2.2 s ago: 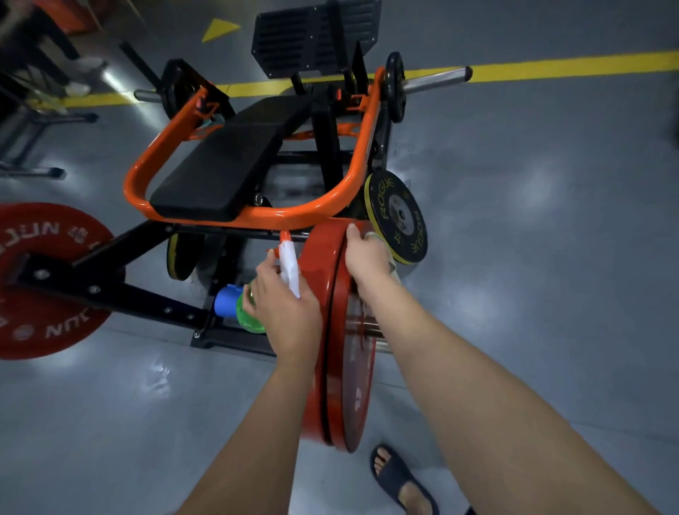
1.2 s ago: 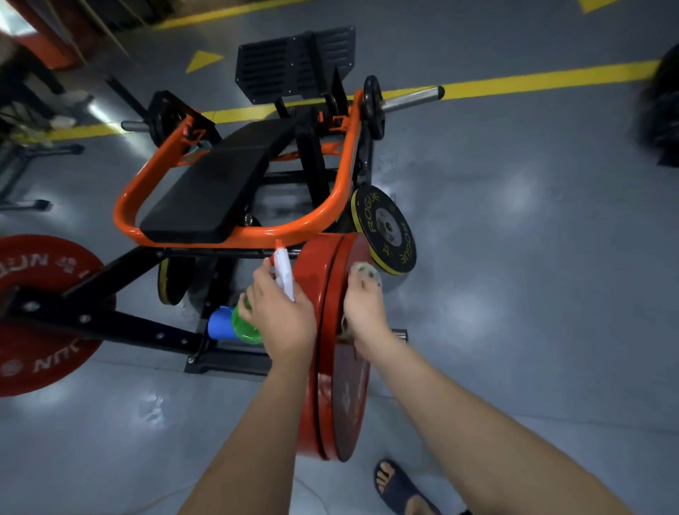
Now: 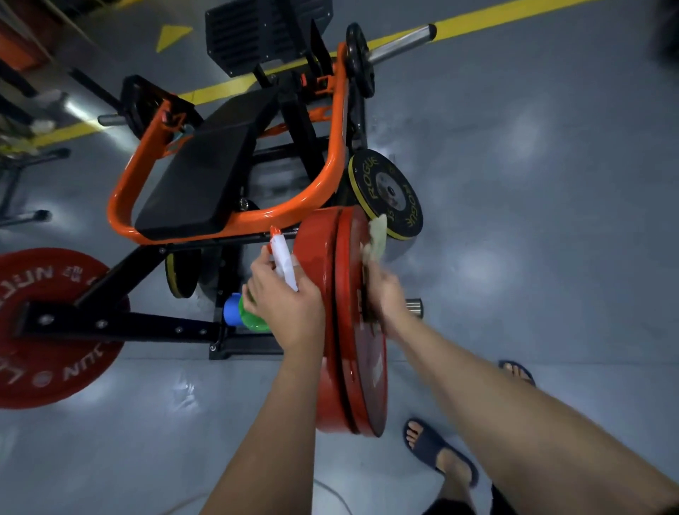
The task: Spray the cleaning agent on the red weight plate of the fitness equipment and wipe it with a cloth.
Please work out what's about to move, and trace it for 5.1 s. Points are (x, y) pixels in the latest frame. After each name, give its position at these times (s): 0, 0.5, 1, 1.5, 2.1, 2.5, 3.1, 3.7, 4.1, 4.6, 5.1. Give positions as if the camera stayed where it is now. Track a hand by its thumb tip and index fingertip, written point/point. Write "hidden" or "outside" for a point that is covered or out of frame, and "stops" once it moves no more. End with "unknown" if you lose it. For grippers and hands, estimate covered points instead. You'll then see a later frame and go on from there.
pale green cloth: (375, 246) (376, 269) (372, 256) (367, 266) (376, 231) (362, 312) (364, 257) (366, 260) (365, 267) (374, 230) (377, 254)
left hand: (289, 261)/(272, 254) (288, 259)/(271, 251) (290, 267)/(273, 254) (295, 262)/(279, 245) (293, 258)/(276, 246) (296, 257)/(277, 242) (296, 257)/(278, 241) (296, 265)/(279, 244) (297, 260)/(283, 241) (295, 260)/(280, 245) (294, 262)/(279, 245)
right hand: (396, 262)/(370, 271) (366, 280)/(354, 292) (357, 259)/(351, 265) (329, 280)/(352, 272) (358, 218)/(362, 242) (368, 264)/(360, 285) (359, 254)/(357, 243) (357, 279)/(348, 286) (332, 279)/(350, 271) (359, 230)/(356, 239) (356, 254)/(356, 264)

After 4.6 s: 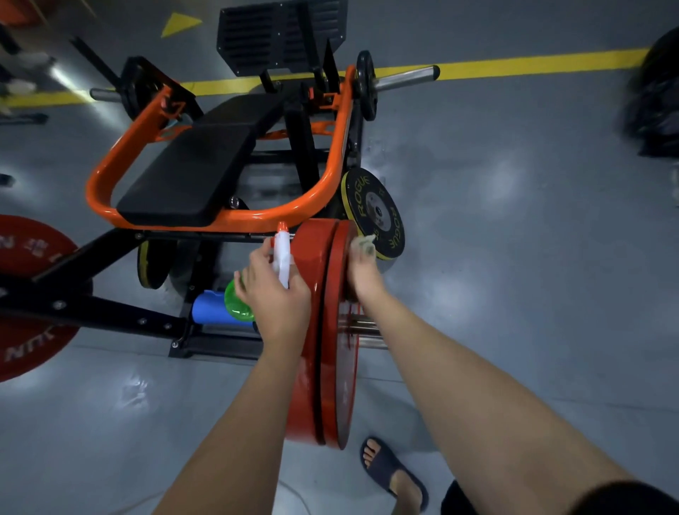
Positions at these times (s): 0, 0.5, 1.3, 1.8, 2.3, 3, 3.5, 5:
green spray bottle with white and orange nozzle: (260, 281) (261, 282) (259, 279) (258, 288) (257, 290) (257, 292) (258, 284) (255, 299)
pale green cloth: (365, 246) (366, 270) (354, 263) (367, 246) (346, 225) (354, 272) (356, 265) (354, 276)
left hand: (290, 264)/(276, 248) (289, 266)/(275, 248) (290, 256)/(277, 249) (288, 263)/(277, 256) (289, 264)/(276, 257) (285, 267)/(273, 258) (290, 262)/(276, 254) (285, 271)/(271, 264)
right hand: (352, 244)/(347, 253) (346, 267)/(344, 277) (324, 263)/(337, 267) (352, 246)/(350, 255) (347, 234)/(335, 242) (346, 283)/(337, 288) (328, 275)/(340, 282) (315, 278)/(341, 277)

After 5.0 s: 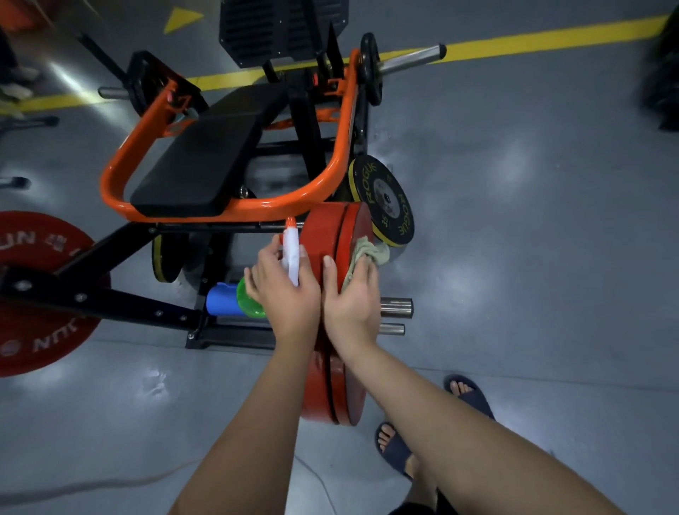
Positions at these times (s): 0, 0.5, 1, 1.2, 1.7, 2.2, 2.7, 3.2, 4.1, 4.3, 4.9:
green spray bottle with white and orange nozzle: (269, 279) (271, 272) (273, 273) (272, 271) (271, 277) (271, 275) (272, 278) (272, 276) (219, 299) (114, 375) outside
pale green cloth: (366, 255) (364, 227) (374, 242) (370, 294) (368, 313) (372, 330) (368, 355) (373, 214) (270, 271) (179, 359) outside
left hand: (298, 251)/(284, 245) (299, 244)/(286, 242) (299, 248)/(285, 241) (300, 252)/(288, 238) (298, 253)/(288, 236) (299, 247)/(286, 233) (296, 248)/(283, 234) (298, 250)/(285, 234) (212, 282)/(211, 277) (114, 350)/(106, 342) outside
right hand: (328, 257)/(353, 258) (341, 217)/(355, 223) (363, 254)/(356, 262) (358, 306)/(356, 296) (359, 323)/(349, 324) (364, 352)/(351, 356) (367, 337)/(355, 344) (365, 238)/(363, 234) (235, 241)/(248, 250) (96, 327)/(136, 324) outside

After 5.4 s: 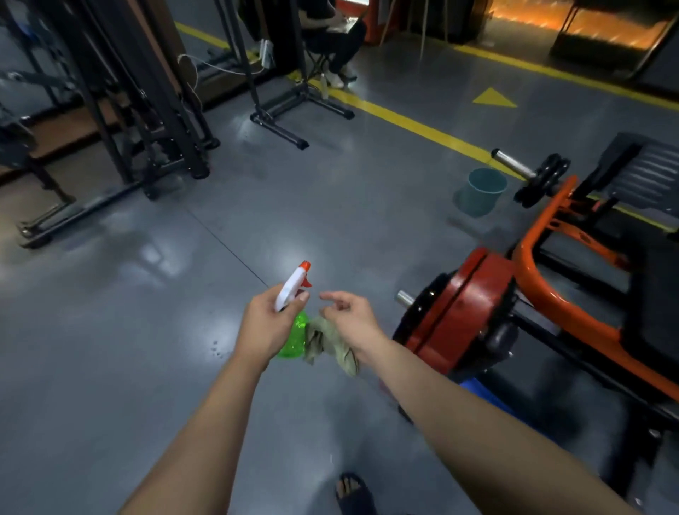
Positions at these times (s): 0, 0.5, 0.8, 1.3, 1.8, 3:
green spray bottle with white and orange nozzle: (292, 316) (309, 180) (362, 129) (418, 68) (450, 54) (497, 92)
pale green cloth: (332, 344) (331, 222) (375, 184) (430, 107) (468, 69) (509, 86)
left hand: (305, 294)/(310, 287) (321, 171)/(325, 170) (373, 122)/(379, 122) (423, 67)/(429, 62) (454, 53)/(461, 51) (488, 93)/(495, 99)
right hand: (322, 312)/(317, 297) (324, 193)/(337, 207) (381, 162)/(390, 167) (434, 98)/(438, 95) (471, 61)/(476, 58) (500, 89)/(494, 89)

